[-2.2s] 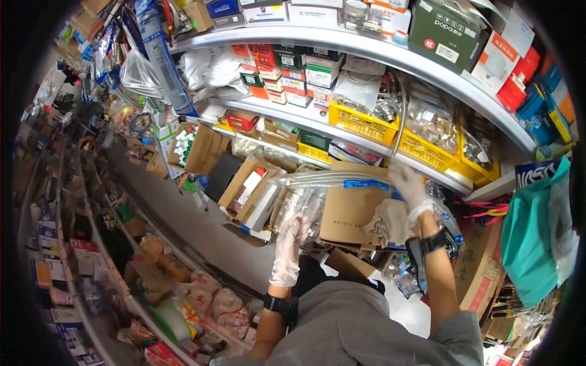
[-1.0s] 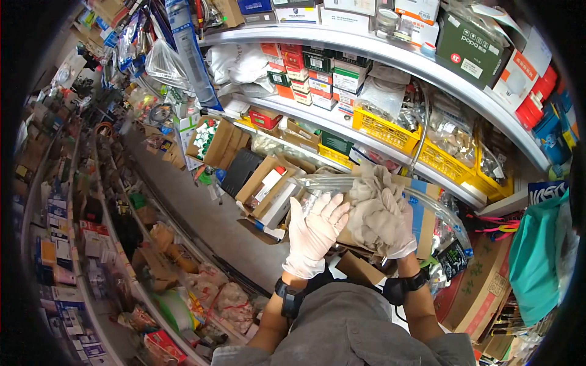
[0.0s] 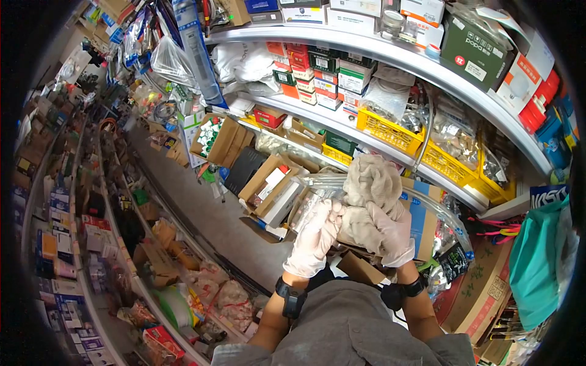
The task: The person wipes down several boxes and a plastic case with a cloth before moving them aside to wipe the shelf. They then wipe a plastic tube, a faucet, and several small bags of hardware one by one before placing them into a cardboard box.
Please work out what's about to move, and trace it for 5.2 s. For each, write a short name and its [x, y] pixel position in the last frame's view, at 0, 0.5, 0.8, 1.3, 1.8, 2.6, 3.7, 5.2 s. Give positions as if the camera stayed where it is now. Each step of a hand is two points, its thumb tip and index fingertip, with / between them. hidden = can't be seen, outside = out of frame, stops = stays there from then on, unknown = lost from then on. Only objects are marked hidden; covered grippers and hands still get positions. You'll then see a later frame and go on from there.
beige cleaning cloth: [368, 201] [357, 192] [349, 195] [342, 199] [327, 200] [365, 200] outside [361, 50]
left hand: [320, 206]/[328, 203] [326, 204]/[337, 204] [324, 204]/[334, 198] [330, 208]/[338, 207] [318, 202]/[318, 191] [358, 211]/[363, 189] [277, 3]/outside [366, 69]/[358, 43]
right hand: [368, 205]/[368, 194] [352, 204]/[358, 185] [349, 204]/[352, 185] [342, 204]/[345, 187] [330, 222]/[332, 203] [367, 199]/[376, 177] [391, 209]/[399, 194] [412, 238]/[413, 227]

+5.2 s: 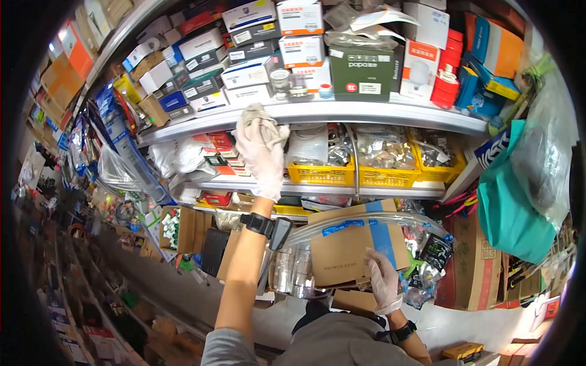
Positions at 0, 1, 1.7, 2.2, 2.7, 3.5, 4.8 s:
beige cleaning cloth: [259, 126] [449, 129] [381, 122] [360, 151] [449, 316] [475, 318] [491, 310]
left hand: [272, 137]/[256, 117] [465, 143]/[471, 137] [377, 140]/[395, 125] [366, 161]/[367, 137] [444, 329]/[449, 310] [408, 338]/[410, 316] [451, 326]/[449, 322]
right hand: [372, 262]/[370, 252] [429, 255]/[429, 242] [457, 265]/[454, 254] [458, 300]/[462, 286] [438, 329]/[458, 298] [477, 318]/[490, 305] [488, 317]/[501, 303]

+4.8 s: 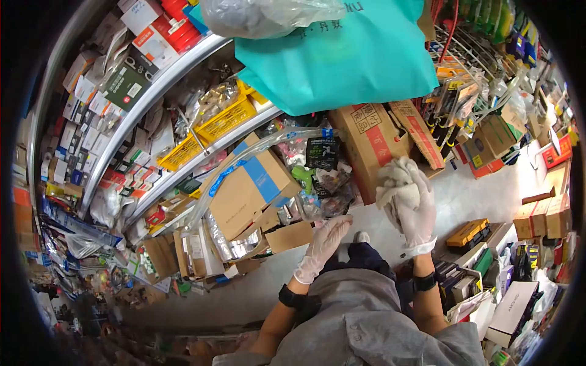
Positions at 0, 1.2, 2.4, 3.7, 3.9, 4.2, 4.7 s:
beige cleaning cloth: [399, 188] [291, 262] [259, 208] [263, 230] [270, 253] [248, 246] [250, 279]
black hardware packet with clear bluish back: [322, 153] [324, 152] [286, 238] [285, 217] [283, 223] [274, 237] [214, 220]
left hand: [347, 227]/[350, 221] [271, 255]/[283, 245] [263, 211]/[246, 202] [275, 242]/[254, 223] [273, 251]/[259, 236] [253, 254]/[238, 234] [253, 280]/[245, 261]
right hand: [400, 197]/[412, 173] [332, 154]/[338, 152] [299, 250]/[290, 236] [298, 227]/[281, 209] [307, 234]/[293, 216] [282, 243]/[277, 240] [209, 228]/[205, 220]

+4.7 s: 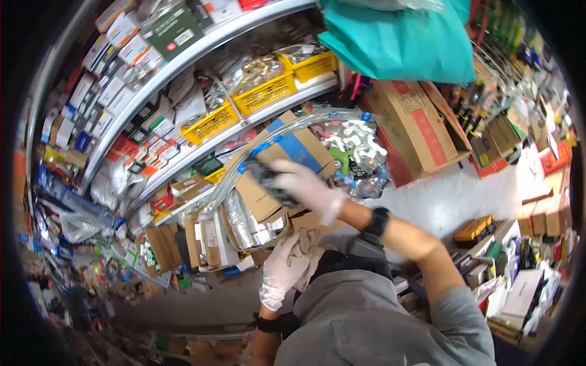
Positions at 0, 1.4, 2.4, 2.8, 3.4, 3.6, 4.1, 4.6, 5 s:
beige cleaning cloth: [306, 253] hidden hidden [347, 136] [336, 147] [353, 137] [351, 173] [378, 203] [364, 213]
black hardware packet with clear bluish back: [272, 181] [253, 170] [337, 169] [374, 170] [386, 129] [389, 127] [377, 129] [341, 154] [348, 154]
left hand: [309, 254]/[300, 233] [360, 276]/[373, 258] [363, 279]/[383, 261] [317, 175]/[316, 141] [338, 152]/[321, 132] [356, 153]/[338, 122] [348, 169]/[325, 147] [340, 177]/[340, 160] [322, 175]/[320, 166]
right hand: [272, 186]/[264, 180] [273, 161]/[251, 157] [396, 168]/[385, 167] [388, 147]/[370, 141] [411, 136]/[398, 130] [415, 128]/[402, 124] [392, 138]/[386, 132] [385, 131]/[378, 104] [380, 143]/[370, 148]

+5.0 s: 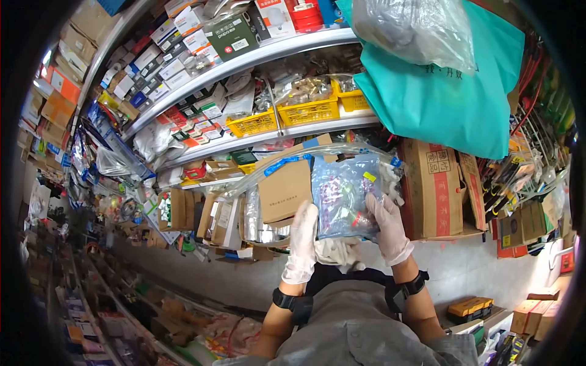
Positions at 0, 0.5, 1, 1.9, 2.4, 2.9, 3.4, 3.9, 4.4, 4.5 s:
beige cleaning cloth: [337, 253] [327, 228] [312, 255] [299, 266] [306, 261] [325, 259] [330, 271] [324, 273] stops
black hardware packet with clear bluish back: [345, 196] [337, 212] [371, 231] [294, 180] stops
white plastic faucet in clear bag: hidden [389, 193] [389, 193] [384, 193] [384, 196] [367, 212] [328, 238] [320, 237] stops
left hand: [311, 207]/[318, 198] [332, 238]/[327, 220] [315, 249]/[308, 237] [301, 258]/[293, 251] [310, 253]/[303, 245] [324, 247]/[322, 243] [324, 247]/[333, 247] [311, 249]/[322, 251] stops
right hand: [370, 197]/[361, 198] [347, 224]/[345, 216] [380, 232]/[375, 228] [371, 197]/[382, 186] [376, 202]/[397, 193] [386, 207]/[373, 205] [344, 232]/[334, 231] [378, 237]/[383, 220] [389, 218]/[391, 217] [391, 213]/[392, 211]

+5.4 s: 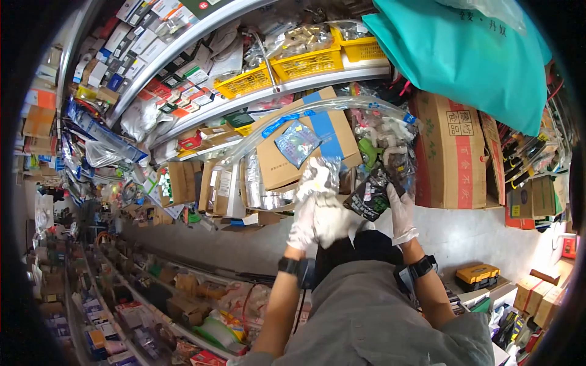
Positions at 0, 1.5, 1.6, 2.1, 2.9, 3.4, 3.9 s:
beige cleaning cloth: [330, 222] [360, 197] [354, 206] [332, 202] [353, 233] [358, 245] [361, 244]
white plastic faucet in clear bag: [319, 178] [309, 143] stops
black hardware packet with green print: [373, 193] [377, 180] [383, 180] [381, 172] [367, 191] [362, 201] [351, 204]
left hand: [315, 192]/[329, 194] [355, 183]/[350, 161] [347, 188]/[340, 170] [331, 194]/[319, 177] [322, 183]/[341, 177] [348, 196]/[357, 188] [349, 201]/[358, 196]
right hand: [390, 186]/[385, 181] [392, 176]/[375, 176] [405, 174]/[385, 174] [416, 166]/[396, 152] [401, 171]/[376, 164] [396, 176]/[376, 170] [357, 199]/[359, 180]

